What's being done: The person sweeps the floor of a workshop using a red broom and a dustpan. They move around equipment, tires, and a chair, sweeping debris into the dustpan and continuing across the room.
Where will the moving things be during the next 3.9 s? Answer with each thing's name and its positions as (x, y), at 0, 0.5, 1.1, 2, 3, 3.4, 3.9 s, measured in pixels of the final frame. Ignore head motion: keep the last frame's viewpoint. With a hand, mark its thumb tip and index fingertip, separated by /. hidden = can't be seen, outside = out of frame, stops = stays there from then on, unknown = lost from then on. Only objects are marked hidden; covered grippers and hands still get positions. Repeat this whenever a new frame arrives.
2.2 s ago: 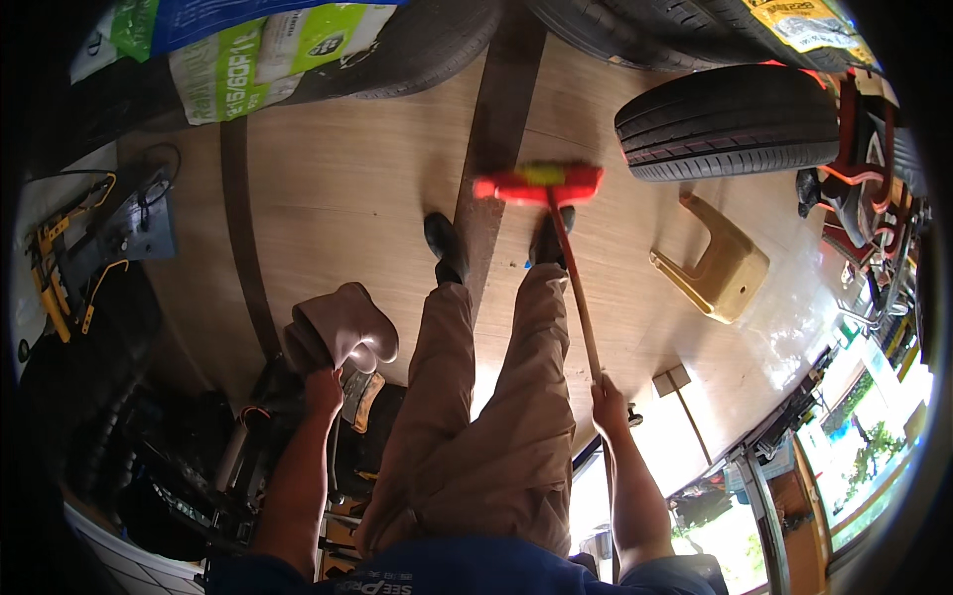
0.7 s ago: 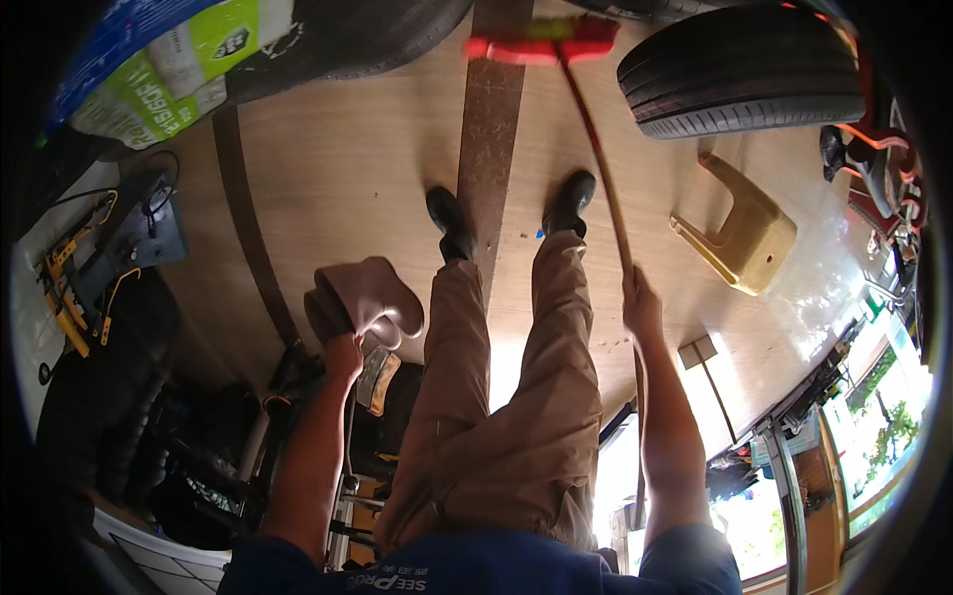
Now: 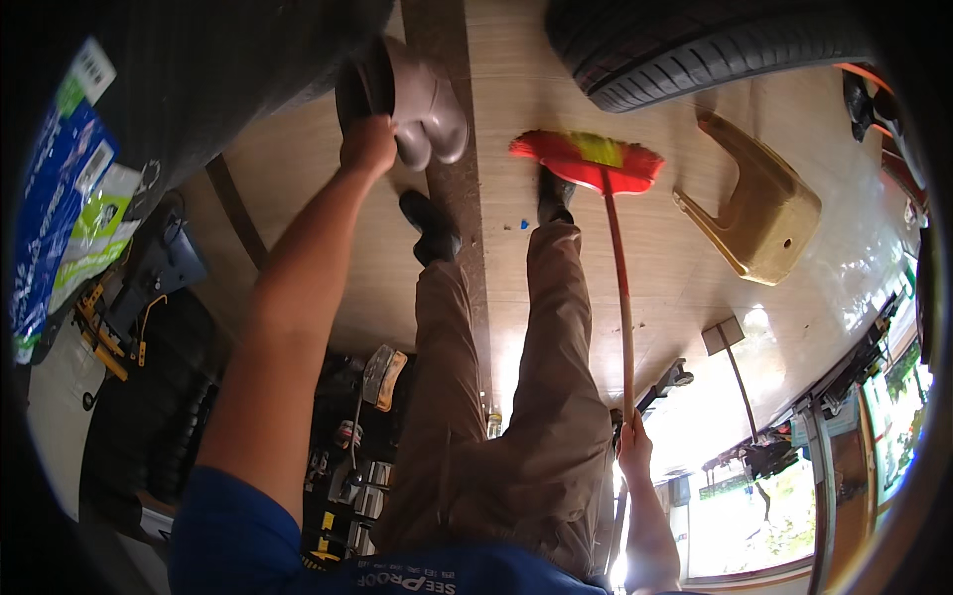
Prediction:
red broom with wooden handle: (596, 165) (557, 139) (486, 190) (561, 344) (490, 363) (376, 377) (611, 361)
pair of pinkish rubber boots: (402, 101) (438, 27) stops
long-handled metal dustpan: (724, 336) (724, 336) hidden hidden hidden hidden (707, 359)
left hand: (395, 125)/(388, 131) (421, 93)/(417, 81) (526, 382)/(522, 373) (564, 434)/(560, 425) (631, 441)/(628, 434) (670, 449)/(667, 440) (716, 424)/(713, 416)
right hand: (627, 426)/(631, 408) (663, 396)/(673, 370) (684, 375)/(684, 336) (729, 461)/(731, 439) (729, 403)/(722, 376) (583, 351)/(557, 324) (853, 406)/(846, 385)

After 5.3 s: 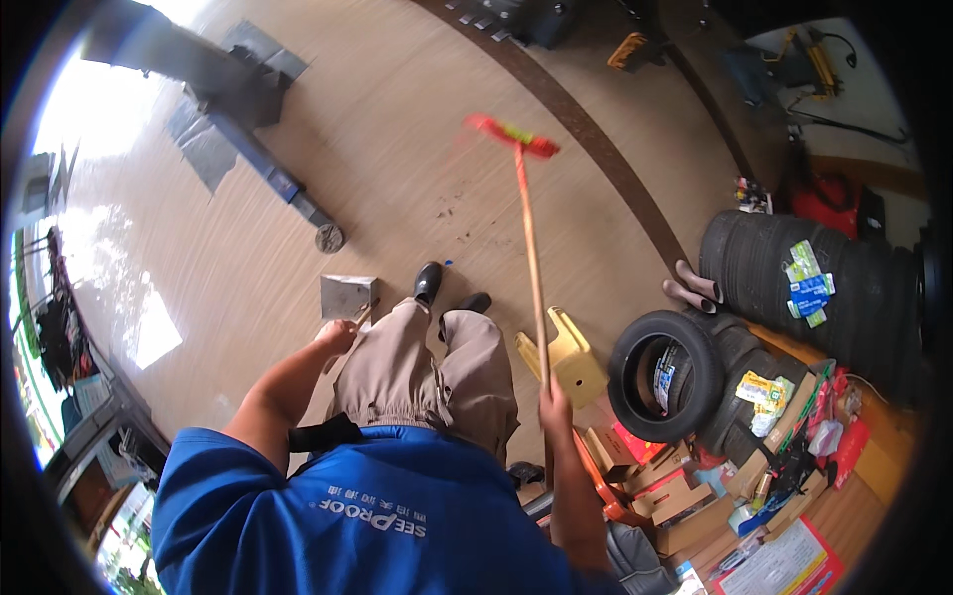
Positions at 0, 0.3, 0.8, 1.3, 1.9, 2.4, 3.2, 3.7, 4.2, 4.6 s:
red broom with wooden handle: (517, 138) (516, 109) (441, 270) (394, 149) (459, 248) (515, 263) (563, 290) (400, 362) (411, 272) (314, 341)
long-handled metal dustpan: (350, 299) (349, 303) (344, 308) (335, 314) (311, 338) (319, 327) (327, 336) (319, 344) (325, 344) (342, 346)
left hand: (354, 337)/(354, 331) (323, 365)/(317, 356) (343, 346)/(335, 349) (318, 368)/(321, 371) (297, 395)/(296, 394) (276, 383)/(278, 380) (259, 377)/(264, 370) (271, 375)/(272, 371) (298, 370)/(298, 364) (304, 362)/(307, 356)
right hand: (541, 385)/(550, 370) (515, 294)/(528, 277) (553, 491)/(560, 472) (466, 337)/(476, 318) (497, 484)/(506, 469) (478, 443)/(494, 431) (504, 422)/(510, 413) (408, 545)/(420, 532) (399, 452)/(418, 436) (355, 556)/(370, 537)

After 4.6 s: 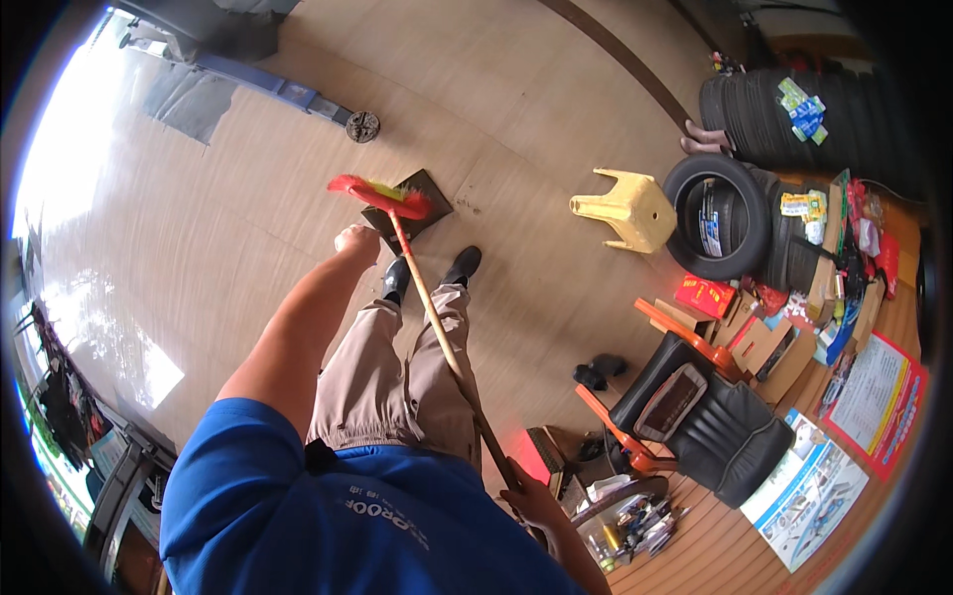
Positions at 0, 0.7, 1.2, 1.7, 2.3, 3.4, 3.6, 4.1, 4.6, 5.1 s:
red broom with wooden handle: (384, 199) (422, 206) (527, 186) (434, 215) (631, 300) (607, 294) (621, 286) (656, 190) (618, 203) (656, 212)
long-handled metal dustpan: (412, 213) (388, 227) (385, 229) (391, 236) (398, 235) hidden hidden hidden hidden (492, 241)
yellow plastic stool: (630, 211) (630, 211) (630, 211) (630, 211) (630, 211) (630, 211) (629, 209) (602, 162) (593, 93) (618, 127)
left hand: (367, 246)/(366, 243) (356, 256)/(352, 253) (335, 259)/(332, 254) (309, 257)/(308, 253) (312, 266)/(306, 259) (616, 220)/(612, 214) (614, 226)/(608, 219) (586, 169)/(579, 156) (579, 100)/(572, 86) (616, 122)/(603, 112)
right hand: (501, 490)/(511, 455) (483, 481)/(494, 445) (509, 446)/(529, 416) (479, 497)/(492, 460) (567, 487)/(582, 465) (539, 374)/(534, 377) (557, 373)/(548, 374) (614, 312)/(610, 307) (581, 321)/(591, 315) (607, 303)/(609, 303)

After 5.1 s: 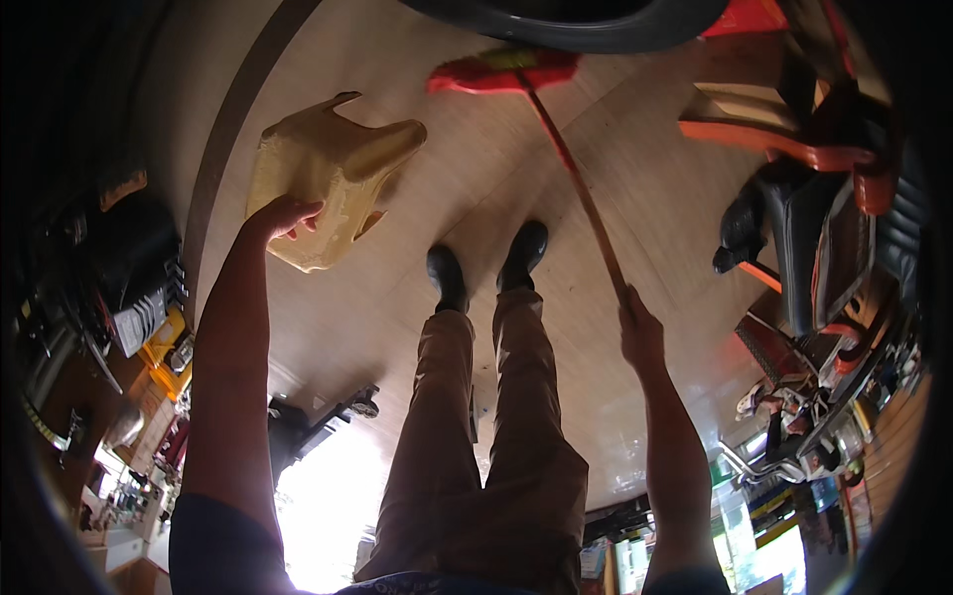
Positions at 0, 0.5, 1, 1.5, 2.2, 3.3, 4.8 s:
red broom with wooden handle: (511, 74) (610, 181) (648, 133) (630, 99) (614, 13) (627, 108) (627, 227)
yellow plastic stool: (331, 181) (358, 162) (355, 151) stops
black car tire: (566, 15) (566, 15) outside outside outside outside outside
left hand: (319, 205)/(309, 224) (359, 162)/(335, 177) unknown
right hand: (623, 315)/(632, 293) (623, 426)/(634, 408) (617, 387)/(627, 371) (623, 378)/(638, 357) (643, 246)/(655, 226) (570, 345)/(587, 325) (540, 427)/(553, 415)

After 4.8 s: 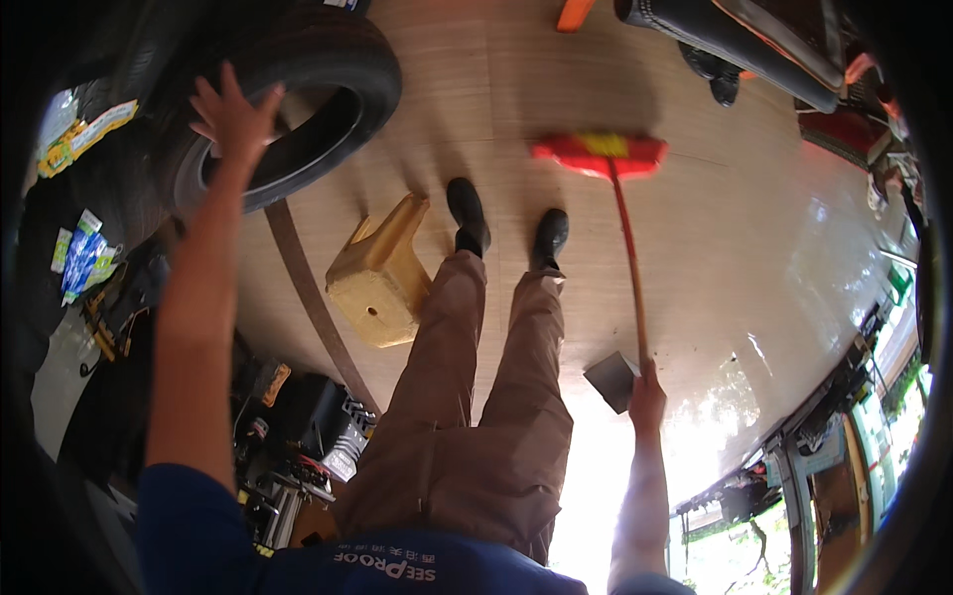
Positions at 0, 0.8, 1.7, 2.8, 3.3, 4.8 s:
red broom with wooden handle: (603, 155) (543, 145) (725, 183) (687, 186) (681, 26) (723, 39)
yellow plastic stool: (380, 278) (386, 233) (378, 164) stops
pair of black leather shoes: (713, 71) (713, 71) (713, 71) (706, 100) (653, 211) (643, 209)
left hand: (283, 94)/(231, 68) (378, 224)/(342, 232) (550, 174)/(533, 161) (695, 96)/(685, 78) (621, 228)/(626, 220) (609, 216)/(609, 206)
right hand: (640, 375)/(651, 357) (642, 353)/(649, 330) (647, 373)/(656, 363) (587, 380)/(584, 377) (628, 327)/(638, 314) (668, 258)/(668, 272)

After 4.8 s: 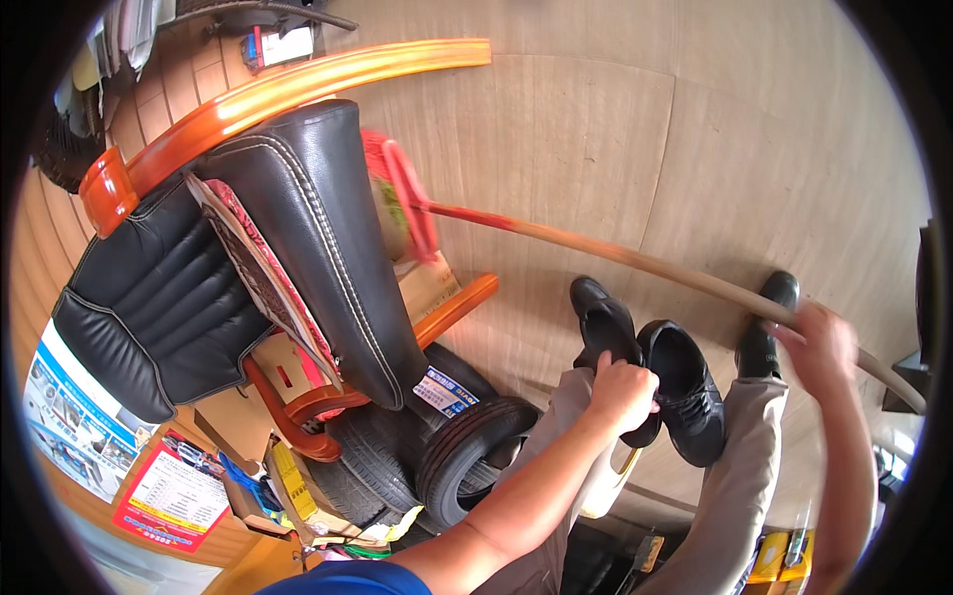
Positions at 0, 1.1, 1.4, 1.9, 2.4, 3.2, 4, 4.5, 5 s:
red broom with wooden handle: (408, 201) (408, 168) (573, 163) (454, 210) (481, 224) (567, 199) outside outside outside
pair of black leather shoes: (655, 379) (661, 382) (647, 399) (608, 457) (567, 454) (531, 362) (461, 254) stops
left hand: (651, 406)/(643, 398) (663, 406)/(657, 393) (655, 419)/(646, 413) (617, 476)/(612, 469) (583, 468)/(579, 458) (540, 370)/(531, 354) (94, 175)/(78, 182) (132, 127)/(106, 172) (141, 134)/(110, 179)
right hand: (782, 330)/(804, 338) (721, 349)/(745, 360) (814, 535)/(821, 542) (800, 478)/(813, 481) (810, 474)/(829, 479) unknown

